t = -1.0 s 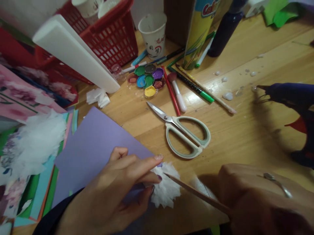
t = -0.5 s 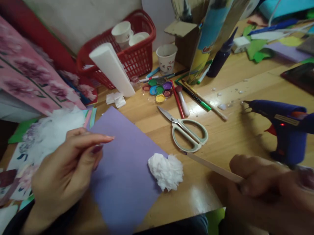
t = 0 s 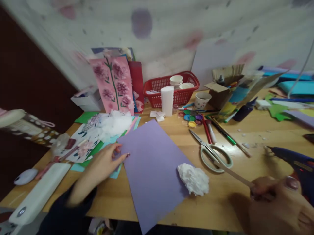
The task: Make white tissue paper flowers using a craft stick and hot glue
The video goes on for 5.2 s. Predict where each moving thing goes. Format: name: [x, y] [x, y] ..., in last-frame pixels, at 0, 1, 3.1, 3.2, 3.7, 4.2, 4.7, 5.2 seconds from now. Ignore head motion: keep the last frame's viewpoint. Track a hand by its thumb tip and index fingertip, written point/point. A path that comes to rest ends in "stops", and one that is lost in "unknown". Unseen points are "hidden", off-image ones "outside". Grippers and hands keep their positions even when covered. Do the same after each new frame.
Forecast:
purple paper sheet: [153, 168] [152, 172] hidden hidden [189, 155] [198, 165] stops
white tissue paper flower: [194, 180] outside hidden hidden [129, 184] [129, 184] [130, 180] [138, 179]
wooden craft stick: [235, 176] [253, 192] [296, 200] [249, 187] [181, 157] [173, 158] stops
left hand: [125, 149]/[121, 145] [130, 218]/[152, 221] unknown
right hand: [280, 181]/[265, 199] outside/[269, 206] unknown

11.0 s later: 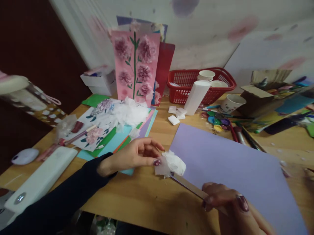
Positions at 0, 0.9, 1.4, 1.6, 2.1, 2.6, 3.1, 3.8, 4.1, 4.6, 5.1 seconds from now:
wooden craft stick: hidden [190, 185] [190, 193] [197, 196] [190, 197] [192, 200] [191, 199] [196, 193] [196, 193] [194, 193] [197, 194]
small white tissue square: [162, 167] [164, 169] [167, 173] [166, 172] [166, 174] [166, 175] [167, 177] [169, 174] [176, 182] [176, 181] [178, 177]
left hand: [161, 164]/[161, 152] [164, 174]/[166, 156] [164, 174]/[168, 155] [162, 171]/[167, 153] [164, 180]/[171, 157] [165, 181]/[171, 157] [164, 181]/[171, 156] [165, 170]/[169, 150] [162, 178]/[175, 187] [160, 184]/[181, 189] [166, 182]/[184, 184]

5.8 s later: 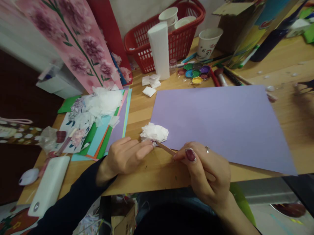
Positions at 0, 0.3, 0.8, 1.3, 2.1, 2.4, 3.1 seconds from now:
white tissue paper flower: [154, 133] [154, 133] [153, 132] [149, 132] [151, 138] [153, 136] [156, 141]
wooden craft stick: [168, 150] [166, 150] [164, 148] [156, 145] [162, 156] [171, 161] [204, 157]
left hand: [147, 148]/[153, 146] [146, 148]/[158, 147] [152, 149]/[139, 119] [151, 150]/[139, 116] [149, 148]/[138, 116] [148, 146]/[143, 119] [146, 139]/[144, 132]
right hand: [187, 153]/[177, 163] [183, 155]/[175, 164] [178, 151]/[171, 161] [167, 143]/[165, 158] [177, 151]/[169, 163] [198, 155]/[177, 160] [234, 153]/[205, 157]

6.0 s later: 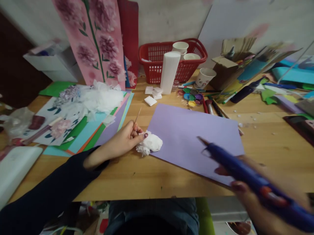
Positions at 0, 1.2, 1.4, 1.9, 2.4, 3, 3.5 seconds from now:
blue hot glue gun: [255, 183] [178, 174] [178, 174] [178, 170] [187, 154] [178, 146] [177, 145]
left hand: [145, 134]/[135, 132] [146, 142]/[136, 133] [146, 142]/[136, 133] [145, 142]/[135, 132] [146, 140]/[135, 133] stops
right hand: [211, 183]/[213, 178] [161, 174]/[174, 178] [161, 173]/[175, 179] [160, 168]/[176, 175] [170, 149]/[182, 165] [166, 137]/[176, 152] [167, 134]/[169, 147]

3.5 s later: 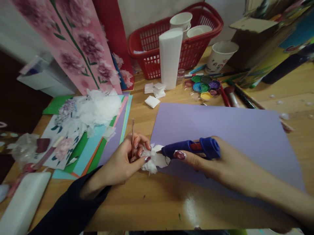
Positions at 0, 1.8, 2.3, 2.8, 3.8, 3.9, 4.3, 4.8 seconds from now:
wooden craft stick: [132, 136] [123, 143] stops
blue hot glue gun: [191, 149] [188, 149] [191, 153] [193, 152] [189, 154] [188, 153] [188, 159] [190, 164]
left hand: [148, 156]/[136, 150] [156, 46]/[156, 36] outside [219, 158]/[226, 169] unknown
right hand: [176, 154]/[182, 168] [179, 152]/[184, 152] [175, 159]/[194, 168] [165, 161]/[181, 166] [164, 160]/[187, 174] [165, 162]/[189, 176] [164, 171]/[194, 182] [170, 176]/[195, 184]

